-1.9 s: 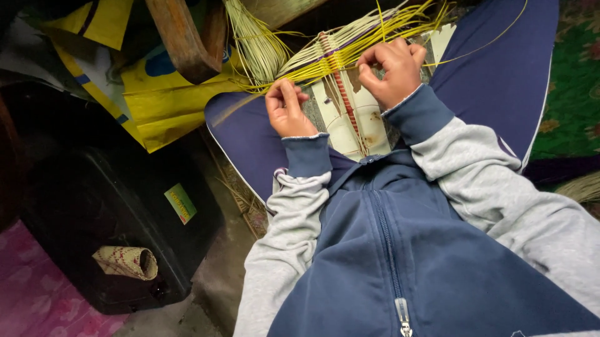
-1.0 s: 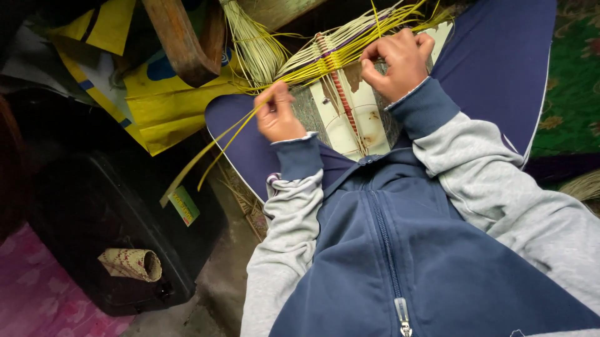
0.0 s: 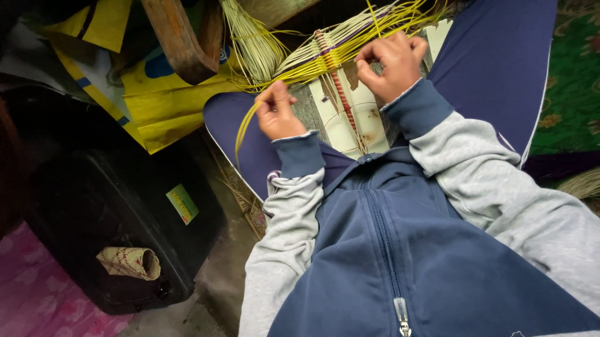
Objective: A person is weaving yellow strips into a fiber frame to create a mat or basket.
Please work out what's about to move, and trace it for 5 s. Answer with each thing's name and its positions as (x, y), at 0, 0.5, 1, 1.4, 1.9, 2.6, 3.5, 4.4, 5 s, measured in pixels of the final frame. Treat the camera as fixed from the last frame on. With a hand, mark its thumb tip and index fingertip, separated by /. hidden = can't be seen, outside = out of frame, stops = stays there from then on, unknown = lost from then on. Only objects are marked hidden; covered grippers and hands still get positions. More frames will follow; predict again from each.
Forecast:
yellow weaving strip: (323, 68) (327, 77) (321, 71) (299, 91) (291, 83) (282, 91) (294, 95) (285, 87) (287, 98)
yellow weaving strip: (305, 75) (316, 84) (307, 74) (295, 94) (291, 76) (273, 92) (279, 92) (282, 77) (285, 78)
left hand: (281, 86)/(280, 86) (330, 81)/(326, 79) (269, 84)/(269, 80) (332, 82)/(328, 78) (326, 81)/(319, 72) (314, 75)/(312, 75) (335, 80)/(332, 77) (330, 78)/(329, 75) (337, 81)/(335, 79)
right hand: (360, 63)/(358, 64) (338, 79)/(336, 77) (365, 59)/(363, 59) (342, 79)/(341, 75) (362, 63)/(358, 60) (387, 43)/(382, 32) (347, 81)/(346, 80) (345, 83)/(344, 69) (347, 79)/(347, 77)

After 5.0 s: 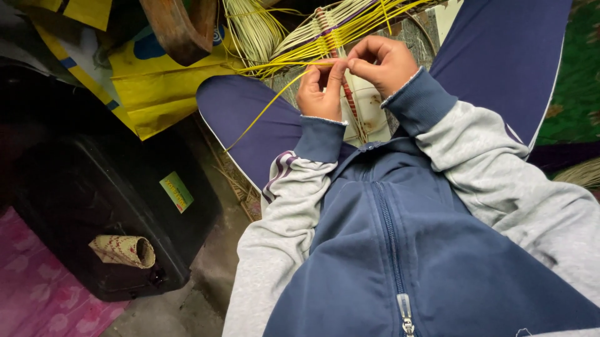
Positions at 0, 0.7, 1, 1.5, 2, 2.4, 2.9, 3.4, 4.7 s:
yellow weaving strip: (288, 85) (285, 76) (286, 78) (283, 73) (275, 63) (279, 66) (301, 63) (299, 63) (311, 59)
yellow weaving strip: (286, 64) (285, 65) (284, 65) (285, 63) (284, 58) (286, 63) (305, 59) (303, 59) (311, 56)
left hand: (341, 67)/(339, 64) (326, 63)/(324, 64) (331, 65)/(329, 63) (329, 63)/(329, 61) (336, 64)/(336, 57) (334, 69)/(334, 60) (305, 67)/(303, 60) (306, 66)/(303, 61) (319, 65)/(317, 61)
right hand: (351, 65)/(351, 63) (360, 62)/(356, 63) (360, 63)/(355, 64) (359, 63)/(354, 61) (348, 58)/(352, 59) (349, 62)/(355, 62) (394, 33)/(395, 30) (390, 27)/(389, 3) (364, 56)/(358, 16)

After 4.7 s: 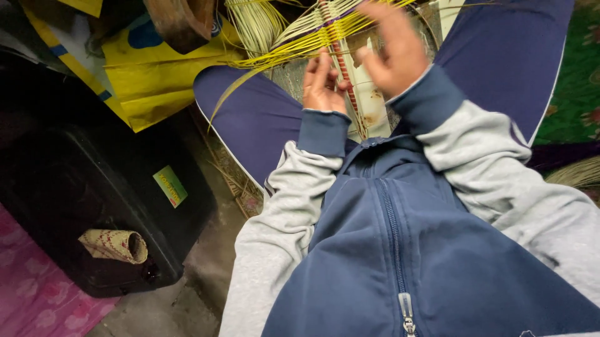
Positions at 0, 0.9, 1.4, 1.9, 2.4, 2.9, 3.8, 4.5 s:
yellow weaving strip: (314, 52) (341, 38) (338, 53) (361, 33) (398, 37) (400, 43) (374, 40) (371, 48)
yellow weaving strip: (314, 50) (341, 36) (338, 51) (361, 30) (398, 35) (400, 41) (370, 37) (367, 44)
left hand: (322, 59)/(320, 54) (299, 59)/(297, 54) (329, 60)/(328, 54) (298, 60)/(296, 55) (317, 59)/(315, 54) (321, 61)/(320, 55) (287, 61)/(284, 51) (298, 57)/(290, 43)
right hand: (370, 50)/(366, 8) (427, 12)/(428, 13) (351, 57)/(351, 53) (414, 15)/(410, 12) (358, 63)/(348, 14) (351, 57)/(355, 57) (381, 44)/(389, 45) (376, 49)/(380, 49)

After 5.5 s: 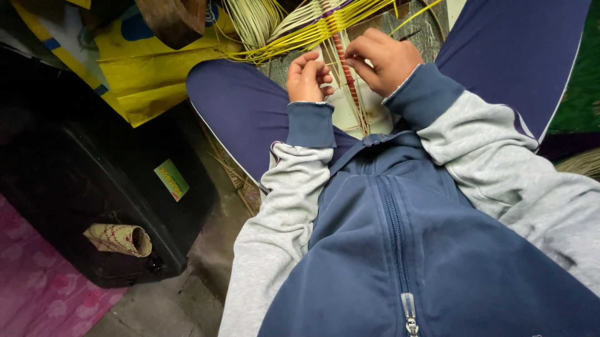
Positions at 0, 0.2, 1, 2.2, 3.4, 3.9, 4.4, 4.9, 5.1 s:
yellow weaving strip: (394, 31) (403, 25) (384, 38) (376, 33) (368, 34) stops
left hand: (314, 63)/(313, 54) (313, 56)/(317, 50) (320, 50)/(335, 53) (326, 60)/(336, 50) (333, 49)/(335, 49) (332, 51)/(332, 52) (328, 50)/(330, 53) (321, 52)/(324, 56) (319, 53)/(324, 55)
right hand: (350, 59)/(352, 54) (365, 44)/(367, 40) (373, 39)/(378, 39) (361, 40)/(362, 38) (364, 37)/(367, 33) (360, 39)/(361, 35) (358, 40)/(361, 36) stops

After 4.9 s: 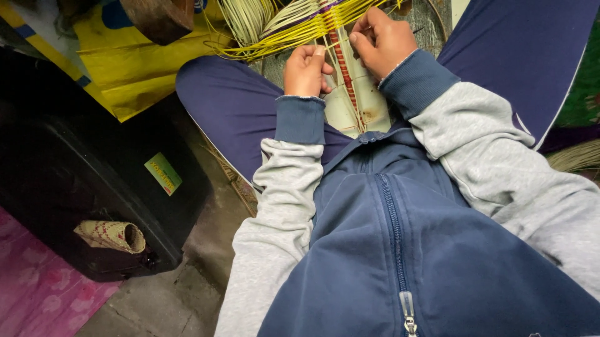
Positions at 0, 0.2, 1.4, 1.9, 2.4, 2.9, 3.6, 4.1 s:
yellow weaving strip: (367, 31) (368, 31) (360, 34) (354, 37) (344, 40) (329, 44) (314, 47) (301, 51)
left hand: (319, 49)/(323, 53) (318, 50)/(323, 52) (318, 51)/(317, 55) (293, 47)/(299, 44) (296, 59)/(300, 54) (286, 57)/(292, 53) (318, 41)/(327, 47) (315, 43)/(324, 49)

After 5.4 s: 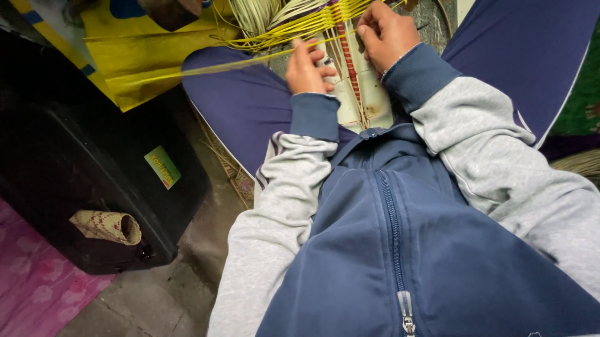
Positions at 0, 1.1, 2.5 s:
yellow weaving strip: (272, 56) (277, 56) (295, 44)
left hand: (294, 42)/(312, 42) (297, 45)/(304, 43) (309, 42)/(312, 45)

